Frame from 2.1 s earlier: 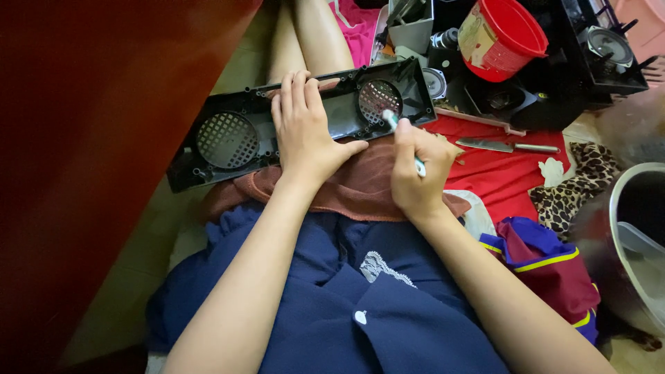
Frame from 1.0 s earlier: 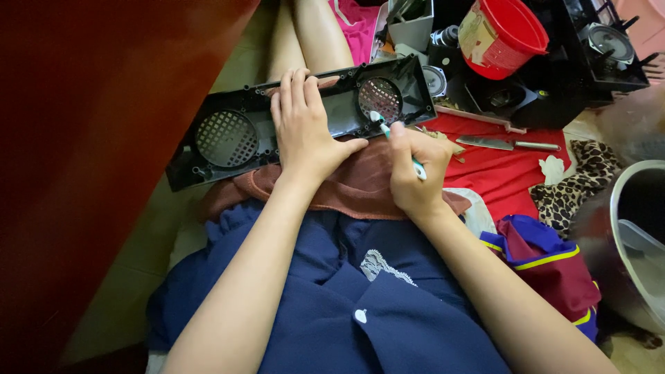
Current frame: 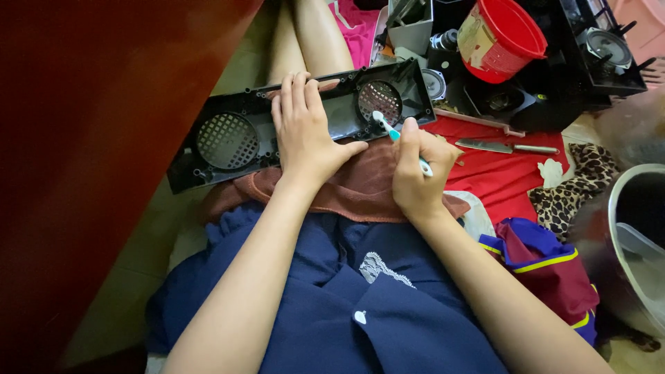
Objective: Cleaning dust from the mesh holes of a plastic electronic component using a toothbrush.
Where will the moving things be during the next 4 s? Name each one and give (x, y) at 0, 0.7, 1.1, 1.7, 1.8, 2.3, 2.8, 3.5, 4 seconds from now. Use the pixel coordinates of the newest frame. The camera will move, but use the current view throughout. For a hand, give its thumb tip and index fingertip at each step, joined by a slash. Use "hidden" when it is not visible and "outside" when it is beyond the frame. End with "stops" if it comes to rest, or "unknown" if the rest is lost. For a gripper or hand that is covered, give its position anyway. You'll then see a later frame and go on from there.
white and teal toothbrush: (402, 143) (412, 133) (411, 125) (417, 125) (419, 130) (399, 130) (406, 136) (399, 126) (405, 138)
right hand: (409, 119)/(395, 168) (408, 112)/(398, 153) (409, 112)/(394, 145) (436, 108)/(401, 146) (449, 110)/(409, 151) (419, 112)/(389, 149) (434, 115)/(401, 154) (409, 113)/(386, 146) (429, 117)/(399, 153)

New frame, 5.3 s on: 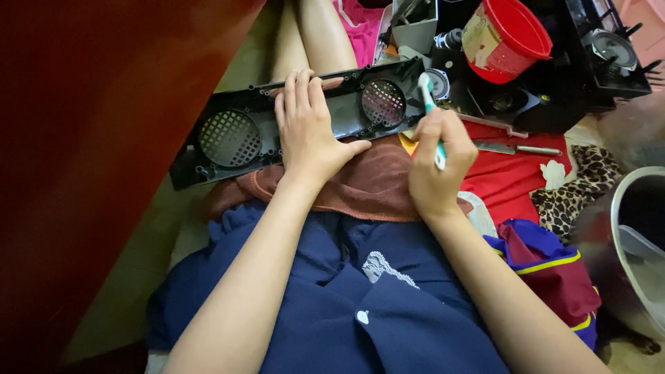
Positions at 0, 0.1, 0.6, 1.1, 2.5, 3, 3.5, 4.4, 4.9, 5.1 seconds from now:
white and teal toothbrush: (432, 121) (424, 126) (421, 127) (434, 132) (380, 136) (382, 135) (380, 137) (387, 132) (391, 130) (398, 125)
left hand: (366, 142)/(316, 77) (366, 142)/(316, 77) (366, 142)/(314, 77) (364, 142)/(318, 78) (355, 139)/(325, 86) (342, 131)/(327, 85) (346, 135)/(325, 85) (346, 133)/(328, 84) (352, 140)/(326, 87) (362, 148)/(327, 90)
right hand: (431, 119)/(418, 136) (423, 117)/(414, 140) (414, 117)/(405, 141) (438, 110)/(422, 139) (335, 153)/(356, 147) (334, 150)/(352, 145) (331, 154)/(349, 150) (346, 143)/(357, 140) (354, 141)/(362, 139) (371, 133)/(372, 132)

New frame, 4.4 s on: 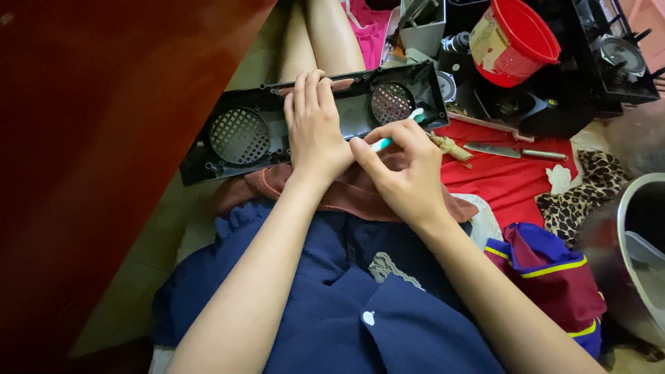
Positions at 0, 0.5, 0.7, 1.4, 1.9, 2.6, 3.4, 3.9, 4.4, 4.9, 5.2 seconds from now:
black plastic speaker housing: (314, 121) (313, 121) (314, 122) (315, 123) (316, 124) (319, 127) (317, 126) (327, 119) (379, 121) (374, 120) (384, 121)
white and teal toothbrush: (394, 133) (398, 131) (405, 127) (407, 131) (419, 129) (502, 132) (413, 128) (405, 134) (449, 132) (414, 155) (419, 142)
left hand: (351, 134)/(334, 85) (358, 141)/(333, 88) (368, 149)/(333, 91) (371, 152)/(334, 91) (373, 154)/(334, 90) (374, 150)/(329, 84) (371, 161)/(335, 94) (375, 152)/(336, 85) (412, 146)/(404, 102) (382, 148)/(402, 113) (355, 135)/(370, 128)
right hand: (352, 143)/(364, 141) (360, 142)/(368, 140) (378, 134)/(378, 133) (381, 129)/(383, 139) (390, 124)/(397, 142) (578, 103)/(531, 140) (401, 130)/(391, 156) (384, 134)/(380, 157) (438, 123)/(424, 147) (411, 138)/(396, 168) (409, 135)/(396, 162)

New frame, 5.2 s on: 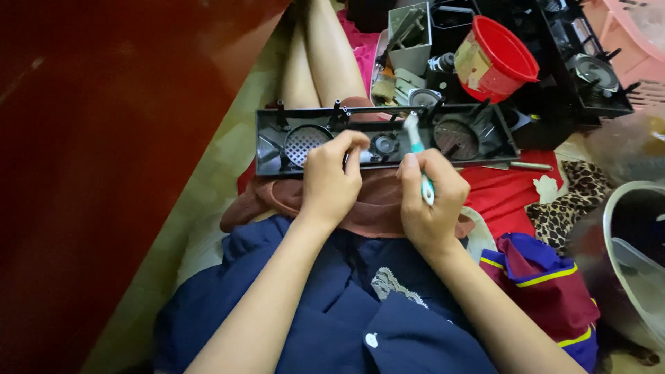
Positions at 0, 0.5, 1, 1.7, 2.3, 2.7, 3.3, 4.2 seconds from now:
white and teal toothbrush: (420, 159) (380, 179) (398, 176) (416, 168) (414, 162) (413, 145) (388, 154) (379, 158)
left hand: (357, 152)/(371, 146) (351, 148)/(355, 143) (351, 151)/(356, 148) (353, 151)/(356, 148) (345, 132)/(340, 145) (337, 125)/(331, 145) (330, 118)/(327, 154) (329, 121)/(326, 155)
right hand: (411, 153)/(399, 179) (371, 165)/(373, 204) (405, 178)/(402, 174) (434, 151)/(427, 148) (440, 148)/(422, 156) (445, 135)/(421, 138) (421, 143)/(414, 147) (407, 144)/(397, 154)

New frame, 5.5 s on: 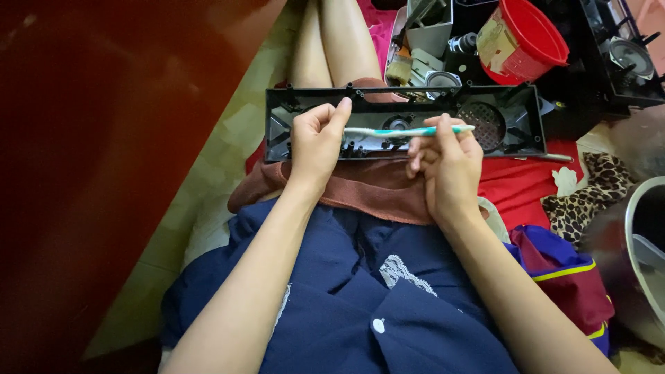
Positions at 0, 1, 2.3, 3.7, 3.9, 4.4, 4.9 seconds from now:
white and teal toothbrush: (401, 132) (373, 139) (378, 138) (383, 139) (395, 141) (384, 138) (376, 139)
right hand: (450, 116)/(429, 120) (407, 127)/(391, 137) (414, 127)/(398, 130) (420, 126)/(403, 138) (432, 125)/(415, 138) (417, 123)/(400, 136) (406, 127)/(390, 137)

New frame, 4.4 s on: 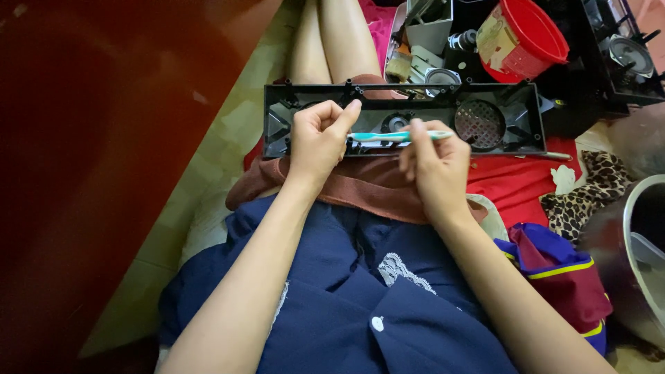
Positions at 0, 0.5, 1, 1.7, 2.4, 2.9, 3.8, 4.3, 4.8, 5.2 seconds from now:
black plastic speaker housing: (403, 119) (403, 120) (402, 120) (402, 120) (403, 120) (403, 120) (401, 117) (389, 116) stops
white and teal toothbrush: (384, 136) (376, 137) (374, 136) (373, 138) (375, 137) (378, 137) (397, 121) (375, 124) stops
left hand: (356, 106)/(349, 132) (356, 106)/(350, 131) (355, 106)/(349, 131) (356, 106)/(348, 131) (357, 106)/(349, 131) (358, 108)/(351, 132) (366, 124)/(355, 134) (350, 142)/(345, 143) (360, 149)/(341, 173) (361, 143)/(339, 177)
right hand: (418, 121)/(400, 134) (406, 125)/(391, 134) (405, 125)/(391, 136) (404, 126)/(387, 133) (405, 125)/(390, 134) (408, 123)/(392, 133) (416, 103)/(405, 116) (414, 105)/(407, 115) (412, 107)/(405, 114) (418, 108)/(406, 117)

